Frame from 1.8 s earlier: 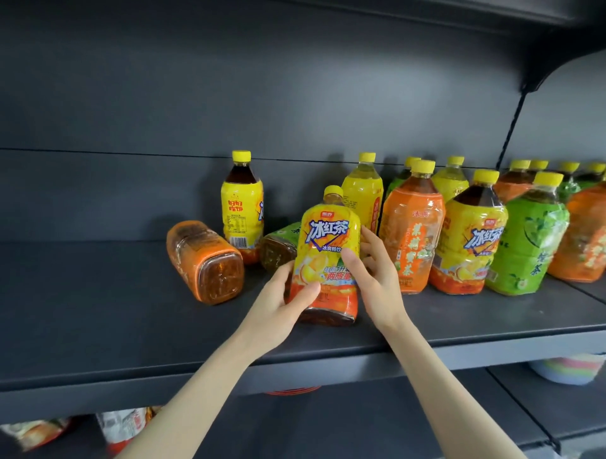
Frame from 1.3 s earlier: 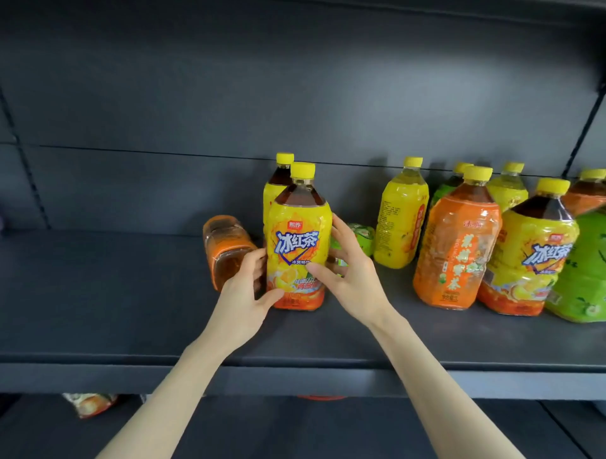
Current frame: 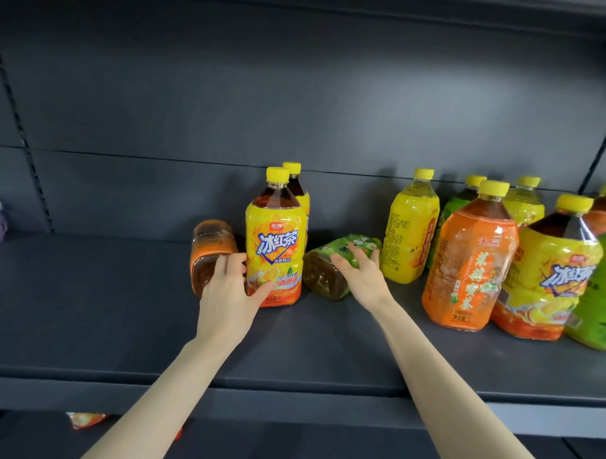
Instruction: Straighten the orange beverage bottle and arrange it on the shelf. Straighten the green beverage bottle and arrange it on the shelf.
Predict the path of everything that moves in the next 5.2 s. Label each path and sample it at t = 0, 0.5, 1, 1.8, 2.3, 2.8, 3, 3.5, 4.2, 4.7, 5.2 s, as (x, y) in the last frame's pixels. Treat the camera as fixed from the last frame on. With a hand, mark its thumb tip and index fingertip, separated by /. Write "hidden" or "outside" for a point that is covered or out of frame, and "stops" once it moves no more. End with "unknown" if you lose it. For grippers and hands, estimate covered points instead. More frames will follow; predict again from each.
green tea bottle: (339, 265) (347, 298) (356, 285) (363, 246) stops
orange jasmine tea bottle: (211, 252) (211, 252) (211, 252) (211, 252) (211, 252) (211, 252) (213, 258) (182, 259) (186, 259) (184, 230) (189, 220)
left hand: (274, 279)/(248, 256) (323, 276)/(310, 307) (343, 287)/(351, 284) (349, 290)/(334, 253) (309, 286)/(308, 281) (182, 264)/(185, 261) (185, 249)/(192, 241) (160, 220)/(169, 237) (159, 230)/(171, 240) (161, 260)/(169, 225) (176, 261)/(169, 220)
right hand: (331, 252)/(348, 240) (356, 276)/(366, 266) (369, 272)/(365, 263) (371, 274)/(390, 246) (361, 288)/(359, 289) (244, 276)/(244, 275) (214, 265)/(222, 249) (181, 246)/(194, 235) (184, 239)/(211, 243) (186, 236)/(215, 207) (189, 244)/(219, 204)

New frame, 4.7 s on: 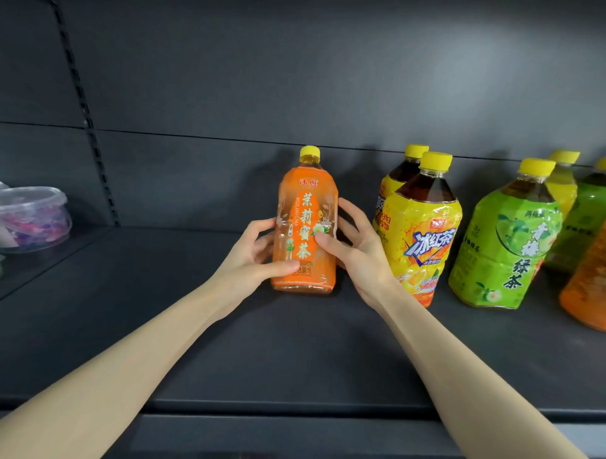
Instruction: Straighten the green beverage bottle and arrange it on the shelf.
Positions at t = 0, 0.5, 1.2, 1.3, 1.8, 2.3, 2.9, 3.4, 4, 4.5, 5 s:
yellow-label iced tea bottle: (421, 236) (421, 236) (421, 236) (421, 236) (420, 242) (385, 242) (375, 240) (407, 282) (407, 284) (566, 346) hidden
yellow-label iced tea bottle: (394, 189) (394, 189) (394, 189) (394, 189) (394, 189) (394, 189) (396, 223) (463, 274) (461, 267) outside hidden
orange jasmine tea bottle: (306, 227) (306, 215) (307, 211) (307, 211) (307, 211) (307, 211) (307, 211) (307, 211) (307, 211) (307, 211) hidden
left hand: (300, 265)/(286, 221) (295, 262)/(279, 215) (298, 257)/(297, 250) (321, 263)/(320, 257) (426, 247)/(381, 221) (405, 235)/(348, 208) (392, 232)/(337, 207) (414, 283)/(378, 245) (441, 307)/(377, 259) outside/(516, 305) unknown
right hand: (314, 235)/(334, 199) (309, 242)/(336, 196) (354, 247)/(355, 233) (389, 243)/(387, 236) (428, 258)/(431, 232) (424, 232)/(430, 212) (405, 228)/(415, 210) (515, 298)/(487, 248) (461, 289)/(477, 263) outside unknown

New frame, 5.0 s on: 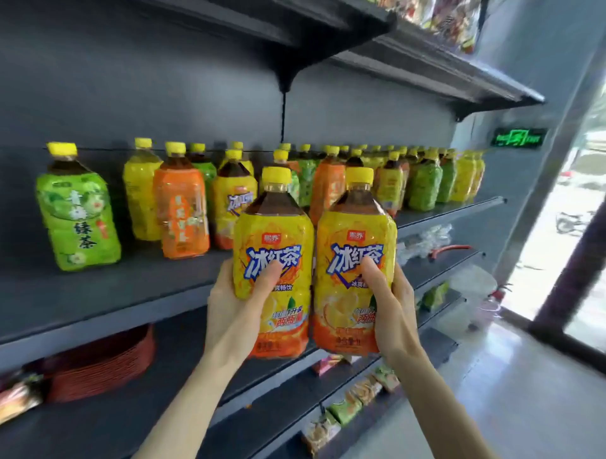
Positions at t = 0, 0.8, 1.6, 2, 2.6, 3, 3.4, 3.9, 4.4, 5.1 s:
yellow-label iced tea bottle: (274, 273) (509, 209) (544, 186) (521, 177) (500, 175) (500, 175) (498, 174) (486, 176) (478, 175) (476, 174)
yellow-label iced tea bottle: (354, 270) (550, 225) (553, 202) (517, 190) (466, 185) (442, 183) (432, 179) (429, 168) stops
left hand: (279, 263)/(266, 249) (513, 204)/(493, 203) (547, 182)/(530, 183) (522, 174)/(509, 174) (504, 174)/(485, 174) (507, 175)/(484, 175) (501, 175)/(484, 174) (486, 177)/(479, 175) (479, 175)/(461, 170) (482, 177)/(466, 170)
right hand: (362, 261)/(354, 253) (570, 209)/(557, 213) (577, 186)/(565, 191) (543, 176)/(532, 181) (507, 171)/(495, 174) (486, 174)/(477, 174) (477, 172)/(471, 171) (488, 181)/(479, 174) (483, 178)/(469, 172) (480, 178)/(475, 173)

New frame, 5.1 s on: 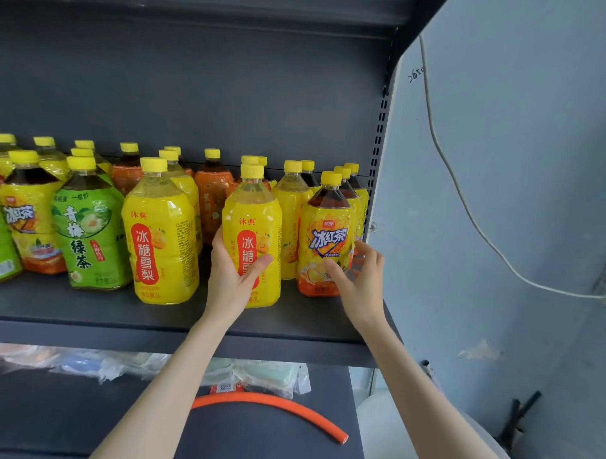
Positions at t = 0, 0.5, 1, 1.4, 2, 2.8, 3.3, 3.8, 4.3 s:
yellow pear drink bottle: (252, 240) (322, 265) (354, 259) (354, 259) (354, 259) (337, 264) (286, 266) outside outside
yellow pear drink bottle: (290, 218) (290, 218) (288, 221) (287, 220) (276, 226) (270, 255) (187, 265) outside outside
left hand: (269, 252)/(229, 221) (275, 258)/(296, 239) (296, 211)/(270, 205) (292, 198)/(266, 189) (282, 198)/(261, 186) (280, 266)/(256, 235) (184, 270)/(182, 240) outside outside
right hand: (323, 258)/(349, 240) (321, 278)/(332, 250) (354, 266)/(363, 248) (355, 267)/(363, 249) (356, 267)/(362, 249) (336, 265)/(348, 250) (289, 250)/(295, 239) outside/(24, 255) outside

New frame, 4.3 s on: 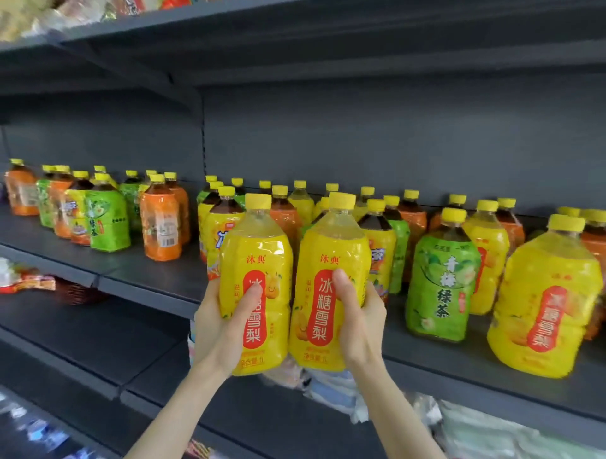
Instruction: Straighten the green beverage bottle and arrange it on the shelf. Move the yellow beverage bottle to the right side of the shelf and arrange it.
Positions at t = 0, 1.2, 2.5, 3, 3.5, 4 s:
yellow pear drink bottle: (329, 287) (300, 255) (347, 214) stops
yellow pear drink bottle: (256, 289) (200, 240) (280, 244) (284, 241) (276, 230) (276, 230)
left hand: (257, 288)/(246, 271) (199, 241)/(205, 231) (260, 233)/(283, 232) (266, 244)/(275, 237) (212, 243)/(217, 246) (198, 229)/(194, 220)
right hand: (335, 273)/(332, 269) (251, 231)/(268, 231) (281, 235)/(301, 230) (285, 231)/(314, 222) (256, 244)/(261, 242) (212, 233)/(250, 225)

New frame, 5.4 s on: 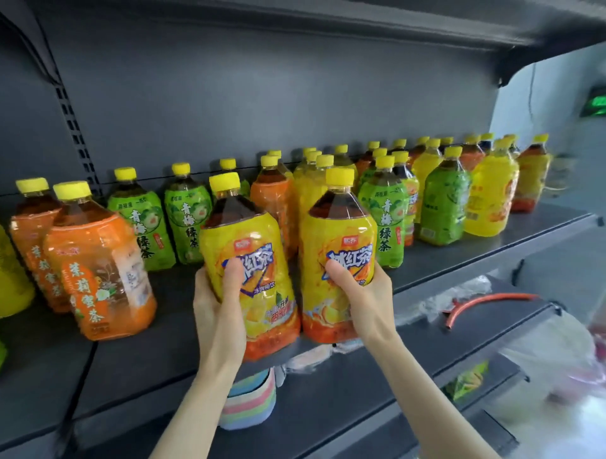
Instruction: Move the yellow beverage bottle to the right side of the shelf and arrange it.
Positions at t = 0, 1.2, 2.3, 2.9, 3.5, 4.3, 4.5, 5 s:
yellow-label iced tea bottle: (338, 263) outside (555, 178) (527, 176) (532, 174) stops
yellow-label iced tea bottle: (249, 274) outside (527, 185) (523, 180) stops
left hand: (236, 261)/(233, 249) outside/(595, 193) (539, 176)/(508, 178) (538, 179)/(513, 172) (537, 178)/(503, 172) (510, 176)/(486, 157) (495, 177)/(474, 159) (489, 176)/(466, 161)
right hand: (325, 266)/(332, 253) outside (562, 178)/(537, 176) (530, 176)/(515, 176) (537, 176)/(534, 164) (521, 182)/(515, 180) (509, 175)/(504, 169) (461, 158)/(472, 141)

